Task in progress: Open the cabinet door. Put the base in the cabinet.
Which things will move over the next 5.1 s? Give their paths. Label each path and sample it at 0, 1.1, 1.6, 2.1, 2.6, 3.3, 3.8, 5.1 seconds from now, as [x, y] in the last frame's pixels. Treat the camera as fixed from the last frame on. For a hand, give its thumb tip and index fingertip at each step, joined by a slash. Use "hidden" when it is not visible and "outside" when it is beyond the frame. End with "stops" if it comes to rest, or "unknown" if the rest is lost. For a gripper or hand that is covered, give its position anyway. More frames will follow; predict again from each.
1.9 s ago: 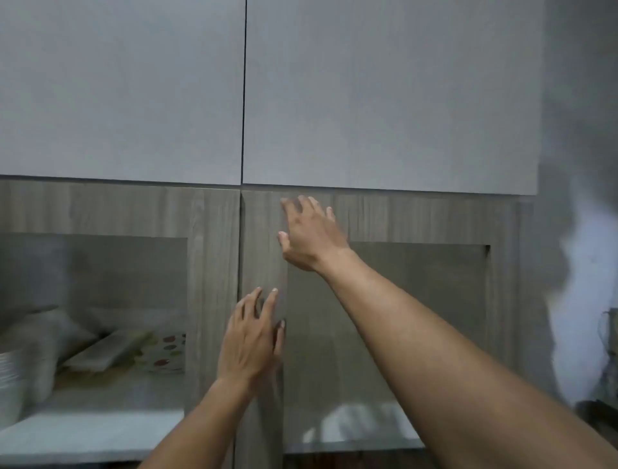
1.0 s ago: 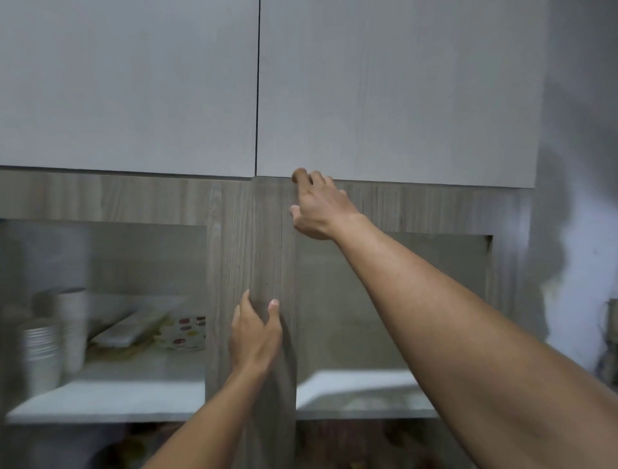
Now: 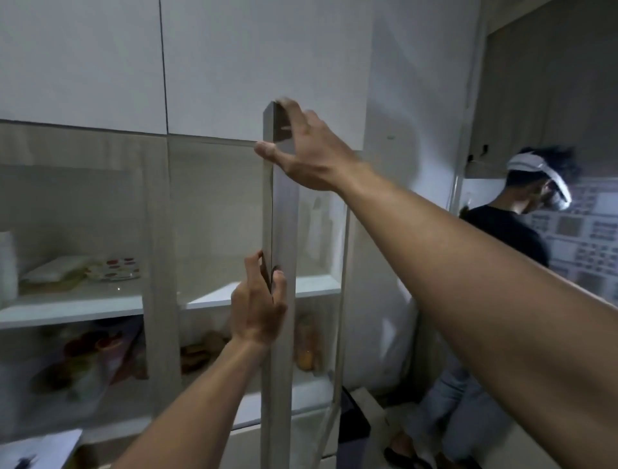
glass-panel cabinet door: [309, 329] [411, 321] [415, 311] [419, 315] [399, 275] stops
left hand: [277, 269]/[265, 251] [603, 288]/[534, 227] [589, 282]/[547, 228] [513, 253]/[492, 218] [304, 261]/[288, 238] [67, 312]/[41, 288] outside outside
right hand: [260, 145]/[280, 103] [584, 173]/[573, 133] [599, 175]/[583, 141] [549, 179]/[535, 145] [358, 232]/[359, 208] [111, 279]/[118, 250] outside outside

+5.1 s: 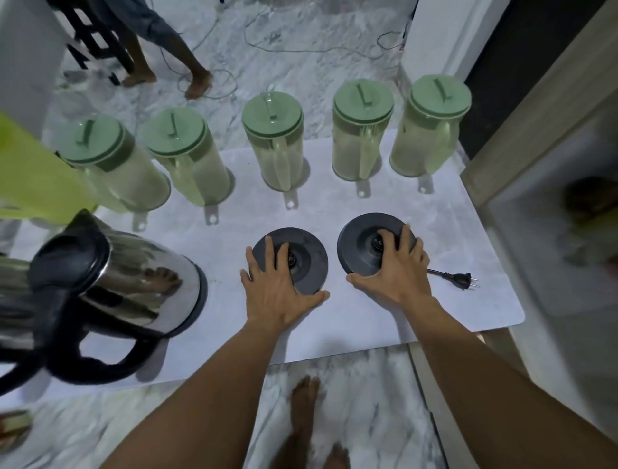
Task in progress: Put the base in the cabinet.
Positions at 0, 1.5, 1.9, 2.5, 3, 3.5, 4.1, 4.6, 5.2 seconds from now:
black round kettle base: [292, 261] [328, 275] outside hidden hidden hidden hidden hidden hidden
black round kettle base: [377, 246] [566, 343] hidden hidden hidden hidden hidden hidden hidden
left hand: [329, 291]/[284, 244] [391, 351]/[315, 221] outside/[458, 306] unknown
right hand: [348, 278]/[382, 234] [470, 365]/[545, 305] unknown

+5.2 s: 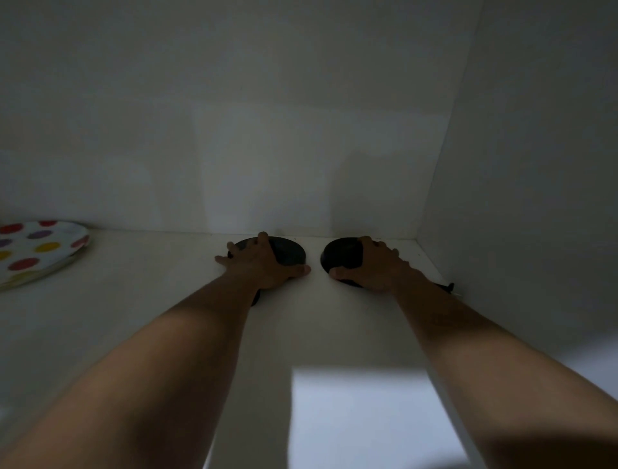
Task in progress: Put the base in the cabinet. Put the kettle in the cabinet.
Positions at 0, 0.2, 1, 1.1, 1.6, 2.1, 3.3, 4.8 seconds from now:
black round kettle base: [270, 257] [270, 258] [266, 272] stops
black round kettle base: [355, 260] [357, 262] [366, 277] stops
left hand: [309, 268]/[263, 236] [309, 268]/[263, 236] [260, 298]/[198, 203] [203, 355]/[135, 215] unknown
right hand: [325, 271]/[361, 239] [332, 261]/[365, 234] [367, 288]/[430, 198] [356, 319]/[438, 189] unknown

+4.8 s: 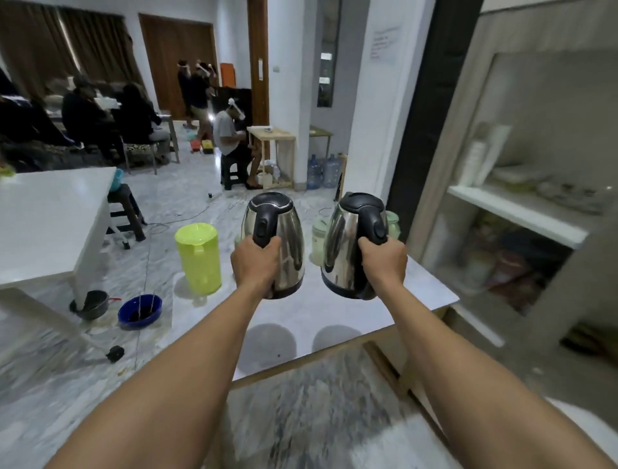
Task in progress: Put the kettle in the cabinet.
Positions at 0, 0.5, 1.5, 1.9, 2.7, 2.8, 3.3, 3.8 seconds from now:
steel electric kettle: [272, 244] [401, 206] outside outside outside outside outside outside
steel electric kettle: [354, 245] [519, 223] outside outside outside outside outside outside
left hand: [276, 236]/[275, 248] [408, 183]/[405, 202] outside outside outside outside outside outside
right hand: [363, 240]/[365, 249] [541, 205]/[538, 221] outside outside outside outside outside outside

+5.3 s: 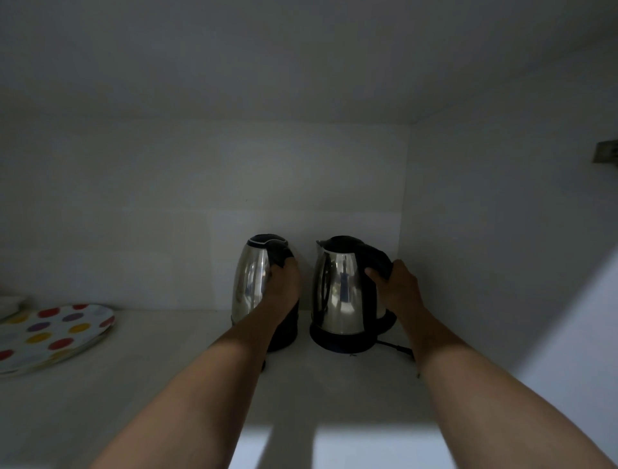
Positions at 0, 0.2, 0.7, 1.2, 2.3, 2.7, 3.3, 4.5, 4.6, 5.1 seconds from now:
steel electric kettle: [346, 290] [345, 290] [345, 290] [347, 290] [348, 292] [351, 303] stops
left hand: [294, 263]/[289, 277] [294, 259]/[292, 273] [301, 267]/[295, 275] [306, 282]/[293, 274] [301, 271]/[278, 275] [263, 277]/[247, 258] unknown
right hand: [368, 267]/[384, 273] [371, 269]/[388, 274] [370, 273]/[384, 279] [374, 275]/[385, 284] [359, 258]/[393, 245] [329, 260]/[354, 246] outside/[16, 428] unknown

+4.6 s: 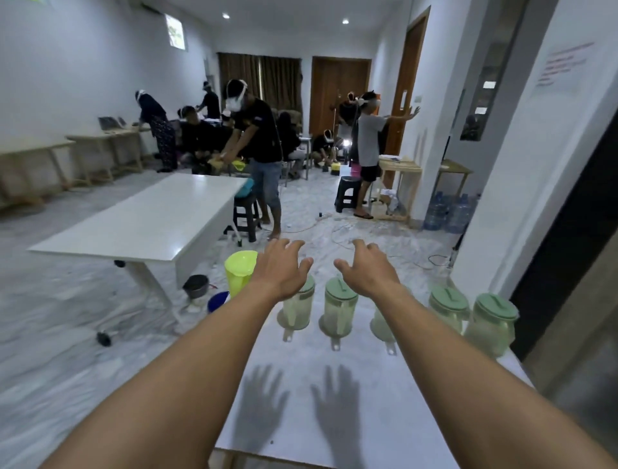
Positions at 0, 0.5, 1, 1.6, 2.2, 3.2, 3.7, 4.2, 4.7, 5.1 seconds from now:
lime-yellow plastic pitcher: [242, 271] [242, 271] [242, 271] [241, 272] [225, 241] [386, 295] hidden hidden hidden hidden
translucent pitcher with green lid: [297, 304] [297, 304] [297, 304] [297, 298] [296, 268] outside hidden hidden hidden hidden
left hand: [310, 257]/[300, 242] [244, 277]/[242, 262] [246, 295]/[231, 290] [245, 281]/[247, 286] [230, 240]/[229, 251] [417, 259]/[412, 291] unknown
right hand: [336, 257]/[356, 242] [280, 289]/[296, 277] [276, 309]/[296, 305] [288, 300]/[288, 302] [288, 263]/[287, 269] outside unknown

